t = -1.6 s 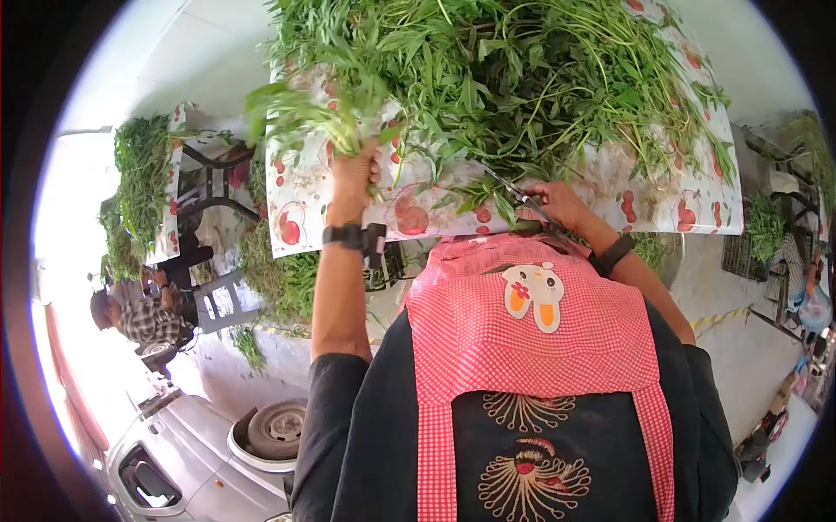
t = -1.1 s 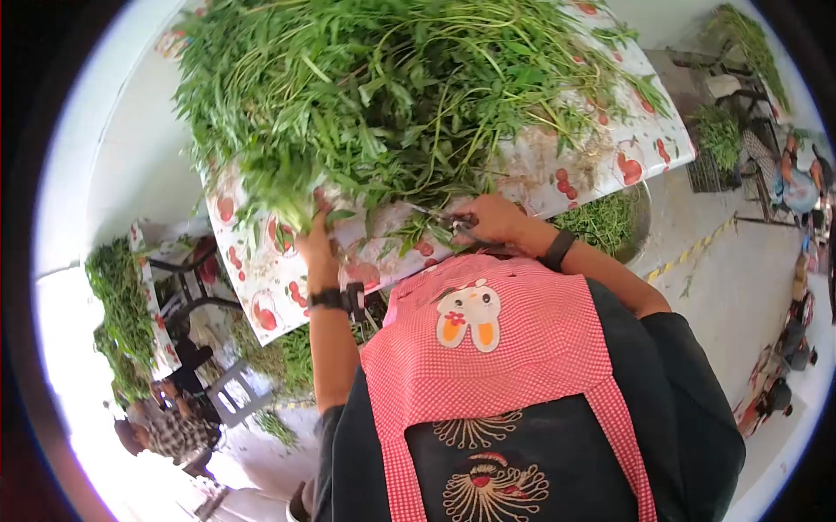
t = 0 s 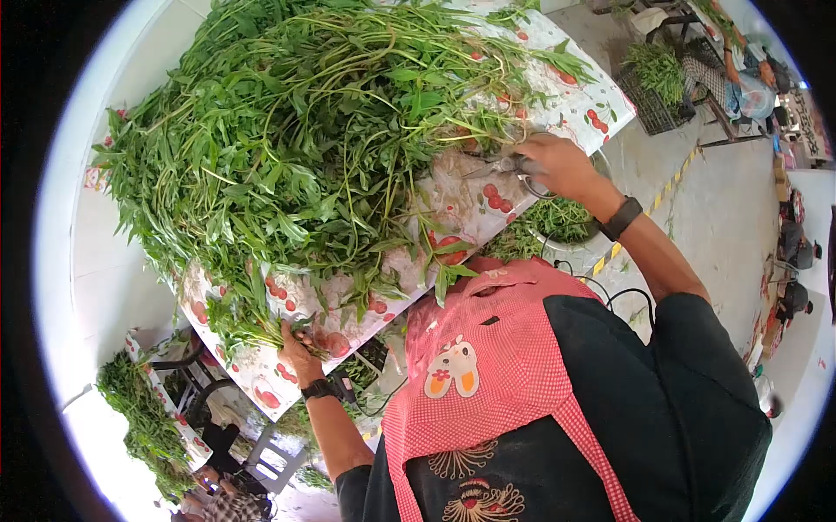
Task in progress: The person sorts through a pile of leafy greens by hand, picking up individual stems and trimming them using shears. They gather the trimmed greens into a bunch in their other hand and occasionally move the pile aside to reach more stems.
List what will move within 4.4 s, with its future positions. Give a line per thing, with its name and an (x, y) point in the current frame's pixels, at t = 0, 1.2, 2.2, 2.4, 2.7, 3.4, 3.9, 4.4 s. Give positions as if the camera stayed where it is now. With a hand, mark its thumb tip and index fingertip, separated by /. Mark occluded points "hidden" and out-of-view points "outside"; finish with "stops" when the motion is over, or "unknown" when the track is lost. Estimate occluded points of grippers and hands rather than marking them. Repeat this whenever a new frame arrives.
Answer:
bunch of trimmed leafy greens: (255, 324) (253, 326) (253, 323) (250, 321) (250, 324) (257, 332) (272, 319) (257, 332)
handful of long leafy stems: (457, 120) (450, 121) (394, 98) (401, 67) (296, 158) hidden hidden hidden
long branching leafy stem: hidden hidden hidden hidden hidden (409, 212) (358, 244) (355, 279)
left hand: (284, 321)/(292, 333) (284, 320)/(293, 328) (285, 320)/(294, 327) (286, 321)/(294, 327) (285, 323)/(294, 329) (287, 321)/(297, 324) (300, 306)/(310, 298) (272, 317)/(275, 297)
right hand: (533, 169)/(520, 153) (523, 112)/(535, 109) (471, 8)/outside outside (386, 166)/(363, 138) (435, 224)/(420, 192) (378, 250)/(368, 233) (399, 271)/(381, 260)

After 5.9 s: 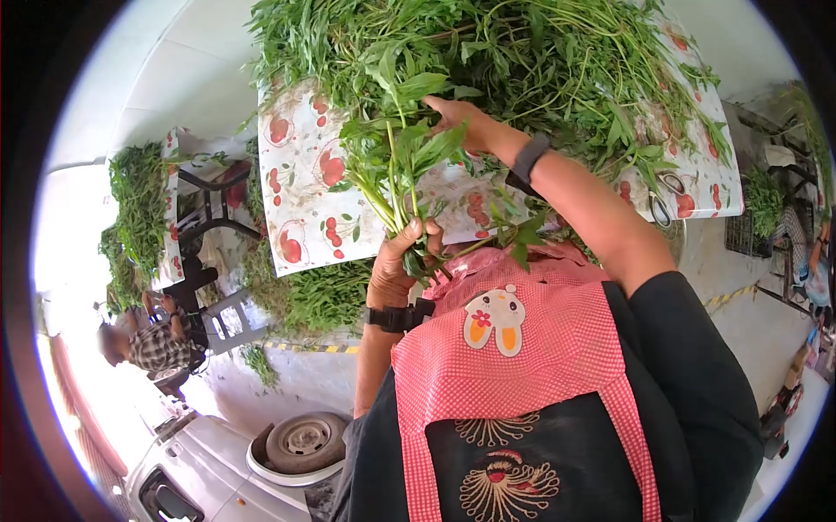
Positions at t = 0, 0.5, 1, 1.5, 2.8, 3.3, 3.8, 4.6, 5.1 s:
metal shears with gray-black handles: (660, 191) (660, 191) (660, 191) (660, 191) (653, 198) (678, 219) (641, 214) (551, 221) (571, 211)
bunch of trimmed leafy greens: (385, 183) (355, 173) (411, 153) (391, 162) (359, 166) (371, 169) (377, 165) (370, 162) (404, 161)
long branching leafy stem: (503, 235) (487, 215) (505, 221) (518, 201) (507, 174) (526, 172) (503, 178) (514, 173) (528, 163)
left hand: (413, 223)/(431, 229) (383, 187)/(397, 187) (450, 177)/(453, 167) (411, 175)/(421, 184) (389, 163)/(393, 157) (408, 179)/(408, 170) (422, 169)/(414, 163) (439, 176)/(424, 161) (456, 184)/(454, 179)
right hand: (426, 133)/(422, 107) (518, 73)/(516, 73) (444, 150)/(432, 131) (626, 176)/(620, 165) (665, 208)/(661, 188) (685, 229)/(681, 210) (644, 226)/(628, 209) (561, 203)/(531, 236) (570, 213)/(546, 234)

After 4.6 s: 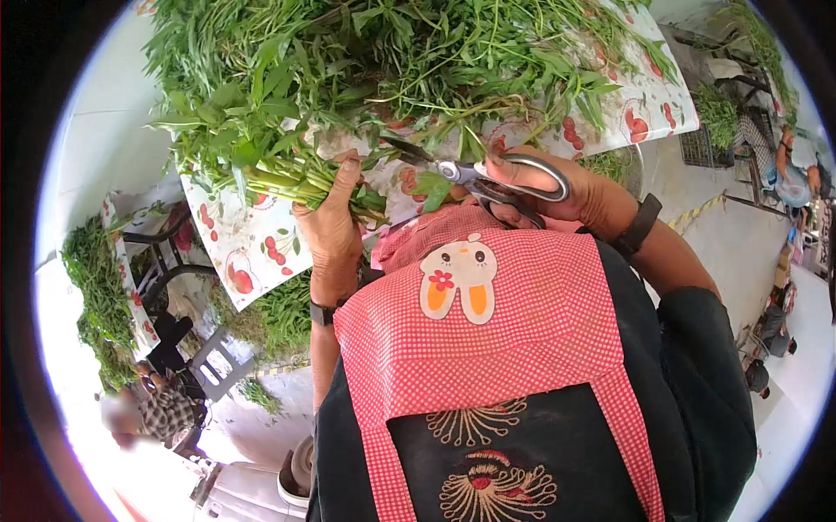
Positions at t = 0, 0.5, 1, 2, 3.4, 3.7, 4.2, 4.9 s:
metal shears with gray-black handles: (481, 177) (522, 150) (624, 110) (624, 89) stops
bunch of trimmed leafy greens: (274, 170) (306, 157) (267, 174) (280, 170) (256, 148) (286, 168) (294, 163) (313, 148)
long branching leafy stem: (438, 134) (450, 120) (491, 133) (486, 132) (532, 74) (473, 77) hidden hidden
long curved green stem: hidden hidden hidden hidden hidden (417, 34) (409, 53) (394, 139)
left hand: (351, 161)/(332, 149) (369, 165)/(368, 159) (318, 170)/(322, 163) (327, 178)/(324, 171) (294, 141)/(300, 137) (322, 165)/(325, 159) (335, 163)/(344, 156) (355, 134)/(369, 132)
right hand: (490, 153)/(469, 199) (504, 162)/(484, 192) (602, 114)/(596, 99) (540, 113)/(548, 132) outside (533, 57)/(529, 44) (484, 96)/(487, 87) (454, 150)/(440, 120)

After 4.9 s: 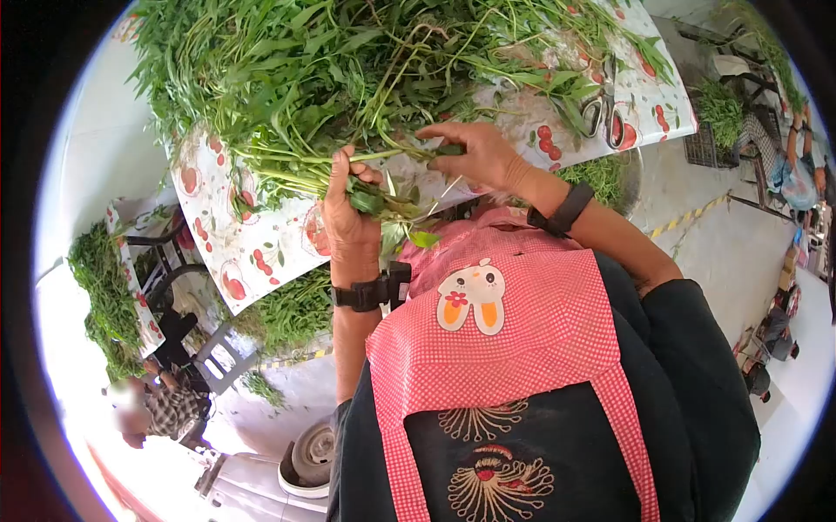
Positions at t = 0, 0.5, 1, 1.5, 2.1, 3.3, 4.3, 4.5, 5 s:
bunch of trimmed leafy greens: (298, 170) (303, 179) (297, 185) (289, 196) (266, 241) (257, 229) (254, 232) (255, 227) (253, 221)
thin stem with sparse leaves: hidden hidden hidden hidden (373, 128) (373, 128) (386, 125) (382, 106) (507, 197)
left hand: (337, 156)/(352, 151) (344, 166)/(358, 161) (336, 170)/(351, 164) (318, 186)/(324, 180) (287, 229)/(301, 212) (284, 216)/(295, 221) (295, 212)/(305, 220) (296, 211)/(306, 219) (301, 209)/(308, 217)
right hand: (435, 166)/(422, 135) (421, 156)/(418, 151) (408, 163)/(410, 156) (413, 220)/(413, 211) (554, 34)/(543, 39) (518, 164)/(511, 157) (419, 82)/(403, 75) (419, 80)/(414, 75) (536, 204)/(540, 200)

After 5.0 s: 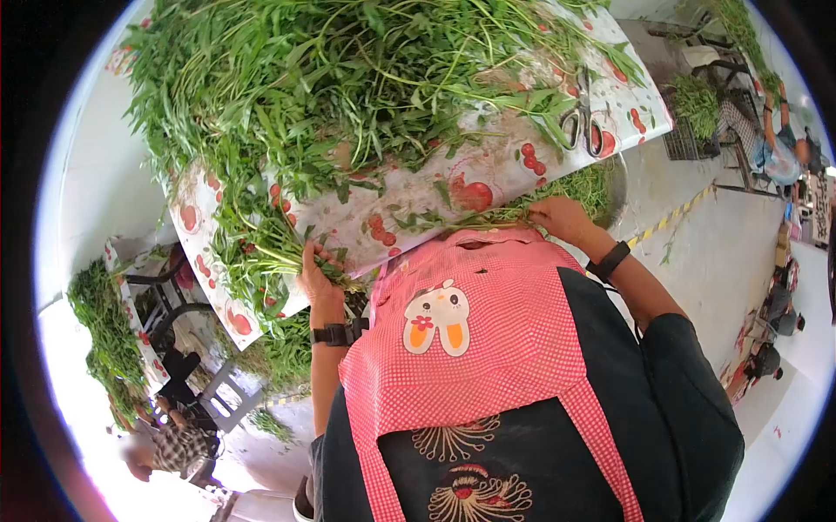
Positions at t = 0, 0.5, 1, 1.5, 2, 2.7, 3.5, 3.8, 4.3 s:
bunch of trimmed leafy greens: (264, 254) (272, 249) (272, 246) (272, 244) (271, 243) (273, 245) (319, 230) (349, 214) (335, 213)
slender forked leafy stem: hidden hidden hidden (422, 77) (406, 74) (454, 146) (440, 177) (407, 191) (368, 186)
left hand: (310, 241)/(318, 248) (311, 240)/(319, 248) (313, 239)/(322, 248) (315, 238)/(324, 247) (315, 238)/(325, 249) (316, 235)/(324, 248) (363, 219)/(366, 229) (402, 208)/(410, 211) (381, 227)/(386, 229)
right hand: (532, 218)/(535, 215) (534, 202)/(534, 193) (489, 181)/(497, 169) (491, 167)/(493, 164) (464, 87)/(451, 76) (491, 153)/(494, 163) (463, 176)/(455, 177) (422, 200)/(416, 203) (418, 206)/(409, 205)

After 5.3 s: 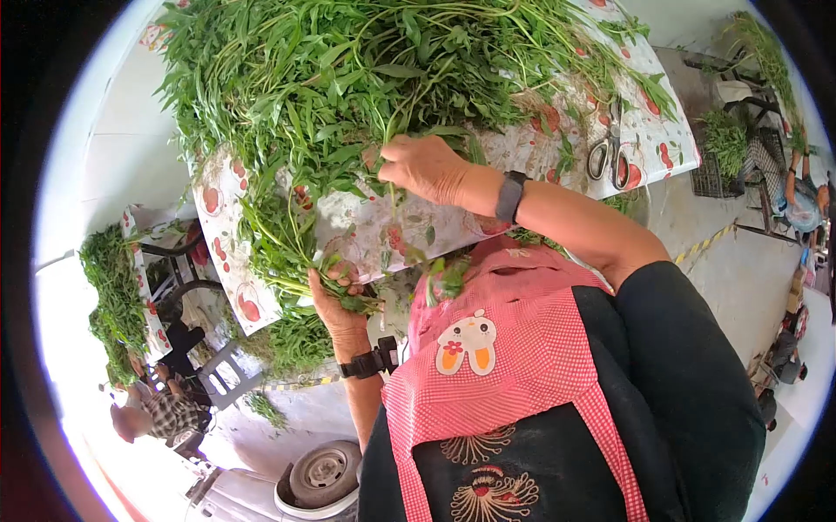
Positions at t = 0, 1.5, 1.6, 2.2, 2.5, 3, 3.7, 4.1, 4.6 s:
metal shears with gray-black handles: (611, 146) (611, 146) (611, 146) (611, 146) (611, 146) (608, 145) (610, 165) (558, 238) (491, 226)
bunch of trimmed leafy greens: (287, 251) (331, 214) (330, 212) (343, 204) (344, 199) (350, 190) (353, 189) (361, 188) (364, 192)
pale green leafy stem: (389, 137) (353, 187) (360, 184) (397, 218) (422, 215) (448, 191) (447, 178) (452, 173) (442, 187)
left hand: (309, 266)/(330, 268) (387, 215)/(388, 210) (386, 212)/(387, 208) (399, 209)/(406, 205) (402, 202)/(410, 204) (414, 194)/(418, 192) (421, 183)/(420, 185) (424, 180)/(421, 176) (437, 188)/(438, 190)
right hand: (398, 178)/(391, 173) (373, 207)/(373, 187) (396, 205)/(402, 194) (431, 229)/(435, 223) (453, 234)/(457, 225) (609, 172)/(626, 154) (602, 180)/(608, 162) (559, 250)/(552, 243) (485, 242)/(480, 234)

